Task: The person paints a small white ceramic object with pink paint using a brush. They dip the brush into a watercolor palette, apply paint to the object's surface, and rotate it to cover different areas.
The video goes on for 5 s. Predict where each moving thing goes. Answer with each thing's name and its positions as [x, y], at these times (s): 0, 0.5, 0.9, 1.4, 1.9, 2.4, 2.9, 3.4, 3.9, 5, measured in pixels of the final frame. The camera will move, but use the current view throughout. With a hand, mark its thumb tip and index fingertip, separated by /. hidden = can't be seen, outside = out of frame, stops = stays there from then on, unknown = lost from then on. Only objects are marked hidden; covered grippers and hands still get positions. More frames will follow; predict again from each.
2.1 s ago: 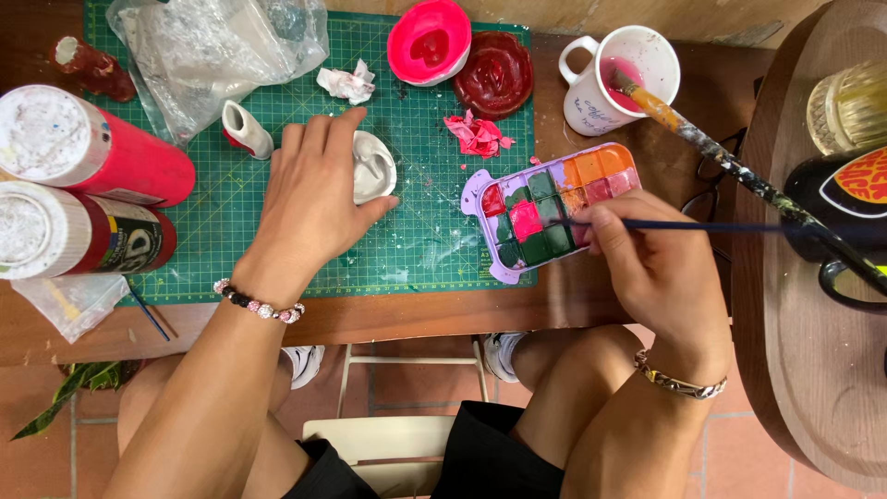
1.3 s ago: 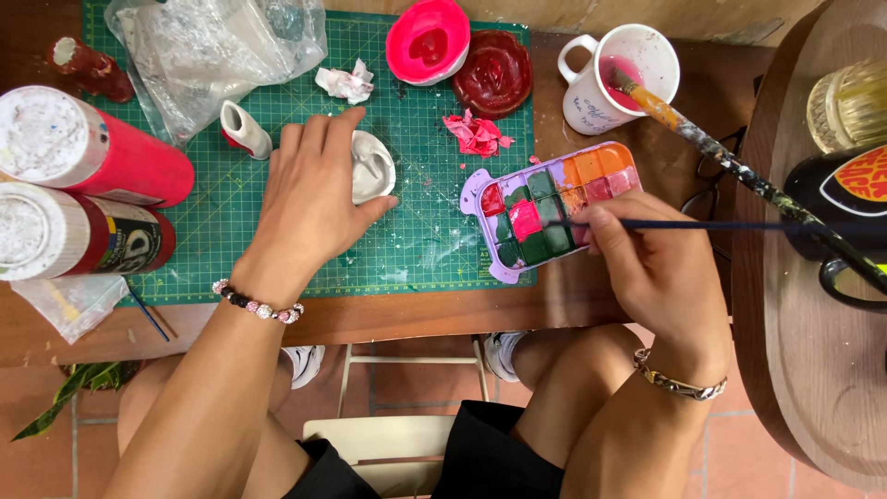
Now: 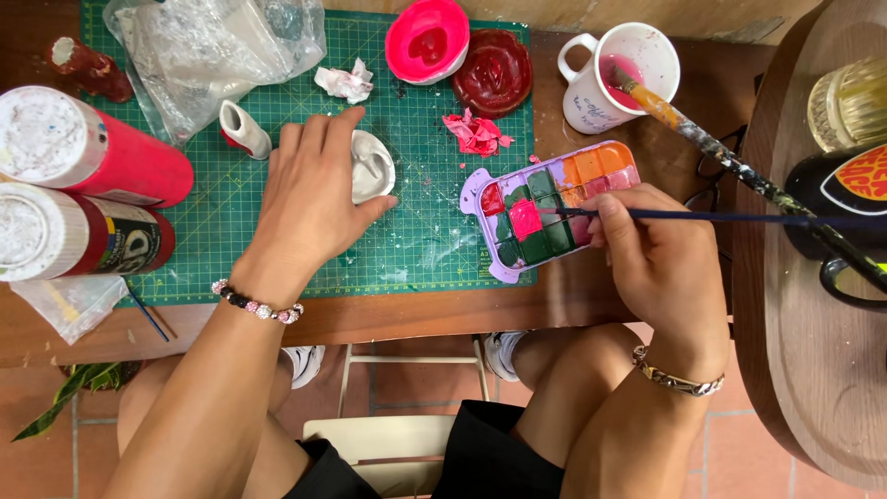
thin blue paintbrush: [728, 218] [728, 214] [720, 226] [721, 209] [721, 207] [716, 190] [718, 194] [720, 193] [714, 186] [714, 178]
right hand: [607, 197]/[592, 235] [598, 198]/[572, 212] [585, 210]/[564, 220] [608, 204]/[586, 231] [603, 199]/[589, 230] [598, 196]/[586, 237] [605, 190]/[584, 215] [612, 189]/[591, 206] [605, 189]/[587, 201] [608, 188]/[596, 204]

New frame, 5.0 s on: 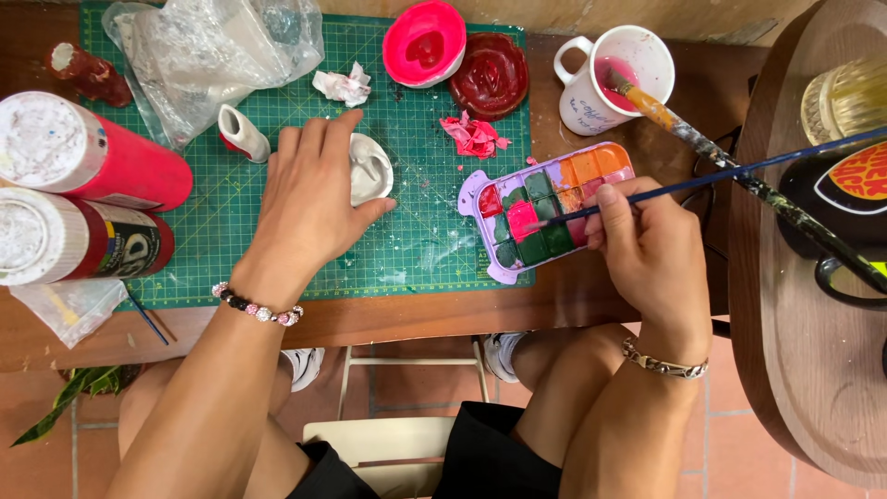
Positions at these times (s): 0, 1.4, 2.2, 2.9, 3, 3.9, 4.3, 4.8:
thin blue paintbrush: [710, 179] [709, 185] [717, 213] [713, 203] [715, 203] [714, 197] [670, 189] [682, 182]
right hand: [605, 189]/[594, 205] [597, 185]/[589, 204] [604, 200]/[585, 215] [598, 201]/[593, 254] [594, 203]/[583, 245] [593, 201]/[593, 232] [564, 206]/[563, 211] [573, 198]/[569, 208]

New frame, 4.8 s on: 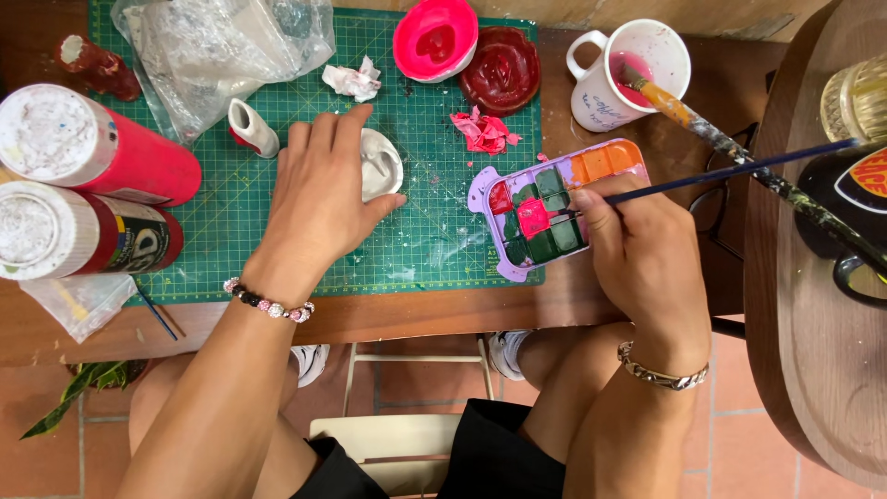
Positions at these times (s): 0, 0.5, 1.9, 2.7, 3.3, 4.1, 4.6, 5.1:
thin blue paintbrush: [697, 179] [678, 181] [717, 178] [722, 180] [730, 181] [717, 184] [733, 181] [733, 181]
left hand: [398, 202]/[366, 108] [398, 202]/[366, 108] [398, 202]/[366, 107] [396, 198]/[359, 106] [431, 87]/[426, 100] [436, 38]/[454, 67] [437, 34]/[419, 75] [432, 45]/[411, 65]

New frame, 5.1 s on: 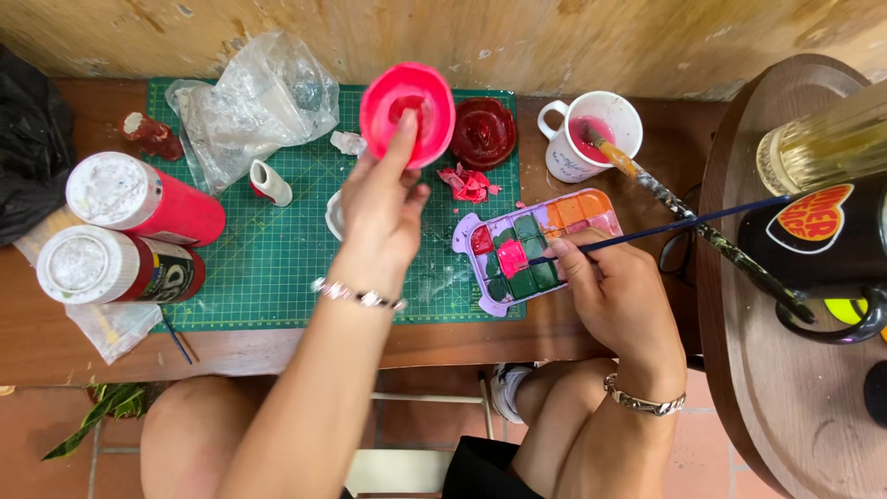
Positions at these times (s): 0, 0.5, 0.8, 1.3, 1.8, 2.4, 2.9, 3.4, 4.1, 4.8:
pink and white ceramic dish: [407, 115] [429, 238] [417, 232] [418, 206] [417, 202] [406, 191] [416, 201] [422, 217] [423, 210] [417, 207]
left hand: [414, 118]/[403, 131] [416, 239]/[430, 234] [420, 230]/[411, 224] [424, 210]/[392, 173] [426, 202]/[398, 170] [409, 190]/[394, 178] [427, 201]/[401, 169] [413, 187]/[419, 177] [430, 201]/[419, 179] [426, 199]/[409, 176]
right hand: [556, 240]/[550, 256] [562, 236]/[552, 252] [564, 237]/[553, 251] [570, 235]/[561, 246] [566, 232]/[558, 244] [569, 230]/[560, 250] [568, 232]/[560, 251] [573, 228]/[560, 250] stops

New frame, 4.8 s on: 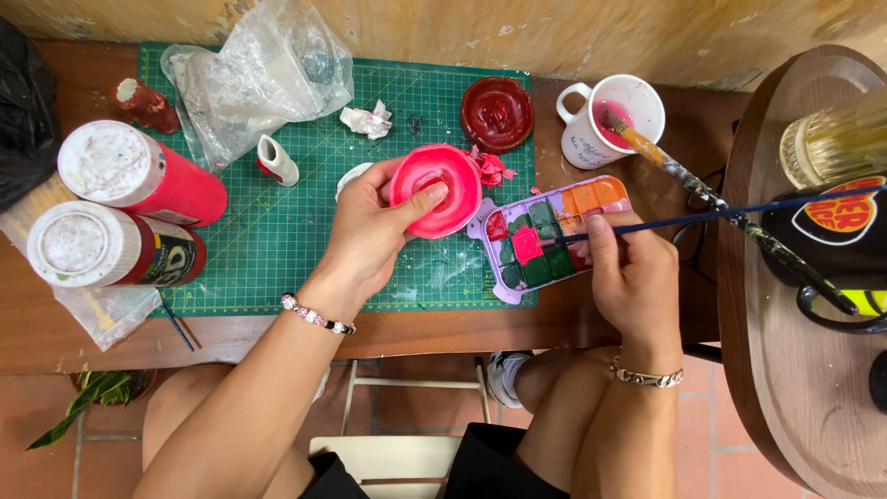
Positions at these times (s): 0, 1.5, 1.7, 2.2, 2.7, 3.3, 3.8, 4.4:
thin blue paintbrush: [710, 216] [687, 276] [681, 276] [641, 272] [644, 272] [638, 276] [665, 272] [641, 302]
left hand: [444, 182]/[423, 157] [446, 201]/[445, 170] [447, 206]/[437, 173] [440, 215]/[419, 168] [417, 185]/[435, 190] [421, 184]/[439, 191] [414, 176]/[436, 188] [411, 173]/[431, 183]
right hand: [597, 218]/[580, 236] [619, 243]/[610, 235] [623, 244]/[611, 234] [605, 249]/[603, 242] [578, 246]/[576, 245] [565, 249]/[563, 248] [603, 226]/[589, 236] [559, 246]/[555, 257]

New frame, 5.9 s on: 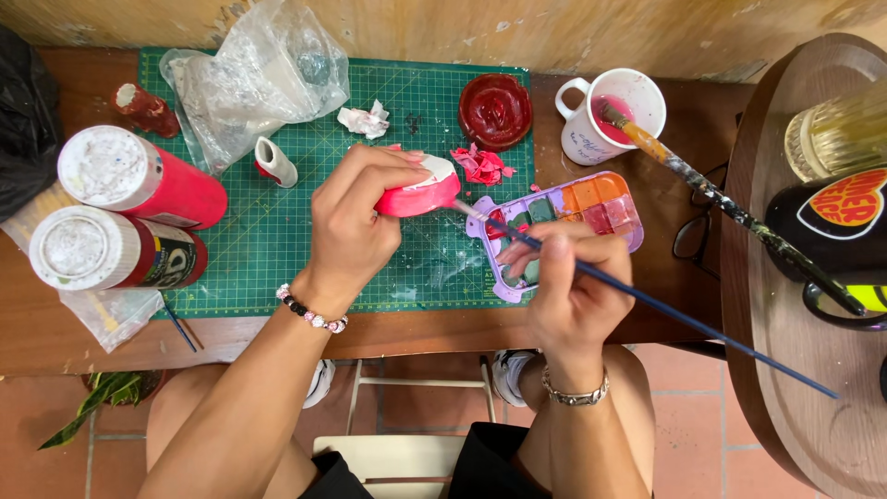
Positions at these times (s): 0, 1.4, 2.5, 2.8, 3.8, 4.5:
thin blue paintbrush: [640, 297] [622, 318] [590, 334] [615, 326] [630, 320] [585, 335]
left hand: [411, 171]/[427, 179] [394, 163]/[403, 127] [403, 162]/[406, 129] [397, 160]/[408, 126] [404, 163]/[410, 126] [414, 166]/[414, 127]
right hand: [557, 238]/[550, 254] [535, 247]/[531, 266] [488, 260]/[488, 279] [533, 241]/[525, 261] [548, 233]/[539, 254] [485, 253]/[481, 275]

